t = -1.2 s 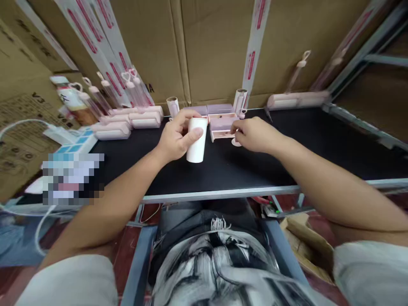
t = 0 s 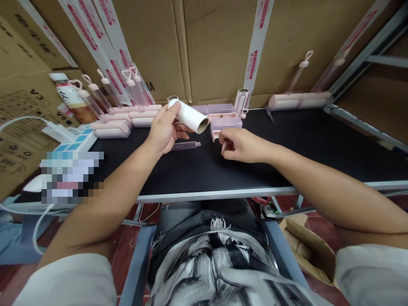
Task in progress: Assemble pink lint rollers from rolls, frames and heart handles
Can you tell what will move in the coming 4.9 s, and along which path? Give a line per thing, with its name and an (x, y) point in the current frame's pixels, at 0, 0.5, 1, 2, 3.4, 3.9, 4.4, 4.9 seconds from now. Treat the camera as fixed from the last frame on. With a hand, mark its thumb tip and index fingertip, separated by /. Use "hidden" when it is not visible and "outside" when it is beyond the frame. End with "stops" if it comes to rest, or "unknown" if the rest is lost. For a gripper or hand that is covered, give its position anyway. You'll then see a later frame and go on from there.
white lint roll: (189, 117) (198, 121) (205, 121) (207, 117) (202, 123) (200, 128) (199, 137) (205, 151)
round pink end cap: (225, 149) (228, 120) (228, 120) (226, 111) (221, 124) (215, 136) hidden hidden
pink roller frame: (217, 134) (217, 134) (217, 134) (217, 134) (219, 140) (217, 143) (228, 151) (224, 155)
left hand: (182, 98)/(183, 106) (194, 109)/(188, 111) (198, 108)/(193, 117) (197, 106)/(199, 119) (196, 108)/(188, 121) (198, 113)/(189, 123) (199, 116)/(198, 128) (214, 131)/(199, 142)
right hand: (226, 153)/(227, 148) (219, 128)/(225, 122) (221, 128)/(222, 121) (225, 129)/(229, 103) (237, 139)/(236, 138) (235, 136)/(232, 135) (223, 130)/(224, 129) (218, 132)/(219, 135)

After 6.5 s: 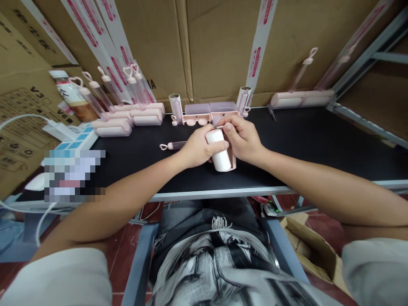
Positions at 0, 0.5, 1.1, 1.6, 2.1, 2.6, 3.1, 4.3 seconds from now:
white lint roll: (219, 151) (220, 152) (221, 154) (221, 154) (222, 153) (207, 138) (228, 124) (231, 126)
pink roller frame: (232, 156) (233, 156) (231, 157) (231, 158) (231, 158) (219, 135) (219, 131) (221, 131)
translucent handle with heart loop: (177, 145) (177, 145) (177, 145) (177, 145) (177, 145) (177, 145) (177, 145) (206, 137)
left hand: (231, 146)/(219, 138) (232, 147)/(222, 137) (231, 153)/(220, 141) (232, 152)/(221, 138) (231, 150)/(220, 138) (223, 125)/(203, 122) (216, 126)/(209, 114) (213, 144)/(207, 143)
right hand: (223, 124)/(217, 129) (226, 123)/(220, 128) (231, 131)/(219, 134) (228, 132)/(217, 135) (226, 131)/(216, 135) (225, 124)/(219, 116) (222, 129)/(215, 130) (223, 125)/(216, 125)

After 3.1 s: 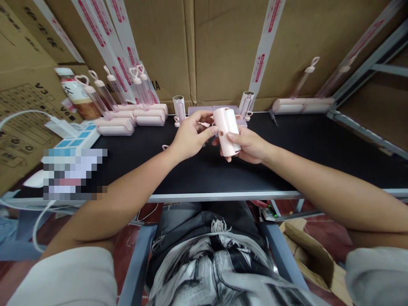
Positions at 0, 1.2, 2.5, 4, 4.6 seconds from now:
white lint roll: (232, 128) (234, 129) (228, 134) (211, 101) (219, 122)
pink roller frame: (222, 133) (224, 134) (219, 140) (201, 111) (209, 128)
translucent handle with heart loop: (166, 147) (210, 139) (206, 143) (192, 120) (198, 132)
translucent purple roller cover: (220, 124) (220, 124) (220, 124) (234, 124) (234, 115)
left hand: (220, 128)/(213, 117) (216, 146)/(209, 146) (211, 148)/(208, 149) (206, 124)/(198, 125) (208, 138)/(203, 139)
right hand: (226, 132)/(218, 132) (227, 128)/(219, 128) (215, 139)/(219, 134) (231, 132)/(230, 118) (234, 124)/(233, 106)

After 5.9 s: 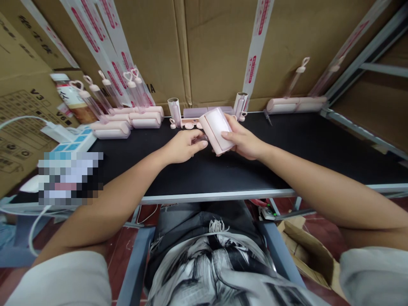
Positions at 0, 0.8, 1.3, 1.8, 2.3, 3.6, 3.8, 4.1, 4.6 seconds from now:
pink roller frame: (210, 135) (213, 129) (191, 125) (143, 124) (143, 123) (140, 124) stops
translucent handle with heart loop: (199, 139) (189, 121) (169, 101) (128, 92) (125, 101) stops
translucent purple roller cover: (221, 128) (226, 129) (199, 130) (145, 130) (143, 130) stops
pink heart loop cap: (172, 124) (172, 124) (172, 124) (172, 124) (172, 124) (172, 124) (173, 126) (165, 113) (157, 104)
left hand: (209, 145)/(205, 146) (206, 119)/(202, 140) (188, 110)/(180, 124) (142, 115)/(137, 116) (140, 118)/(131, 116) (172, 125)/(173, 124) (172, 124)/(173, 124) (160, 111)/(163, 106) (156, 109)/(157, 105)
right hand: (219, 134)/(212, 115) (228, 137)/(213, 124) (216, 145)/(212, 121) (215, 147)/(211, 128) (213, 155)/(207, 147) (211, 153)/(206, 146) (204, 143)/(200, 137) (179, 112)/(175, 101) (182, 103)/(182, 103)

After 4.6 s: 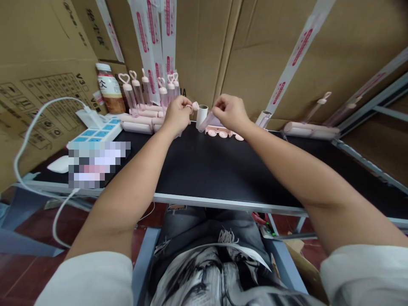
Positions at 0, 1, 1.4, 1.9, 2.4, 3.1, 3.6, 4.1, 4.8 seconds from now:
pink heart loop cap: (193, 106) (214, 129) (216, 134) (220, 143) (219, 144) (219, 141) (218, 150) (219, 153) (211, 149)
translucent purple handle tube: (207, 121) (234, 123) (237, 136) (232, 146) (228, 146) (227, 144) (225, 151) (226, 154) (221, 151)
left hand: (188, 111)/(191, 108) (217, 131)/(217, 130) (222, 141)/(221, 139) (225, 150)/(217, 150) (222, 150)/(212, 150) (221, 148)/(215, 149) (219, 155)/(212, 152) (218, 157)/(212, 155) (211, 134)/(198, 125)
right hand: (215, 110)/(215, 110) (252, 116)/(251, 124) (237, 145)/(233, 140) (232, 151)/(228, 150) (229, 150)/(225, 147) (228, 149)/(226, 146) (226, 156)/(226, 156) (225, 158)/(226, 159) (220, 154)/(221, 154)

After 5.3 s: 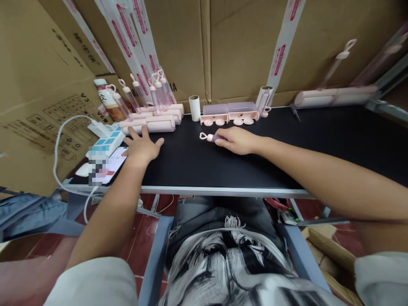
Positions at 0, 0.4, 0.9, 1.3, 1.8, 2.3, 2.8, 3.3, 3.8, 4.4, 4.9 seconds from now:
pink heart loop cap: (207, 137) (206, 137) (206, 138) (205, 138) (218, 135) (214, 140) (212, 134) (211, 141) stops
left hand: (163, 138)/(143, 128) (164, 126)/(156, 123) (171, 131)/(165, 117) (178, 134)/(175, 123) (215, 140)/(211, 137) (213, 141)/(209, 139) (217, 140)/(212, 139) (215, 146)/(208, 145) (215, 139)/(204, 144) (211, 145)/(206, 149) (213, 143)/(210, 144)
right hand: (215, 142)/(217, 143) (215, 142)/(217, 143) (215, 142)/(217, 143) (214, 143)/(216, 143) (222, 138)/(230, 142) (216, 138)/(222, 143) (220, 137)/(222, 137) (218, 143)/(219, 142) (218, 141)/(220, 139) (216, 147)/(219, 144) (216, 144)/(219, 144)

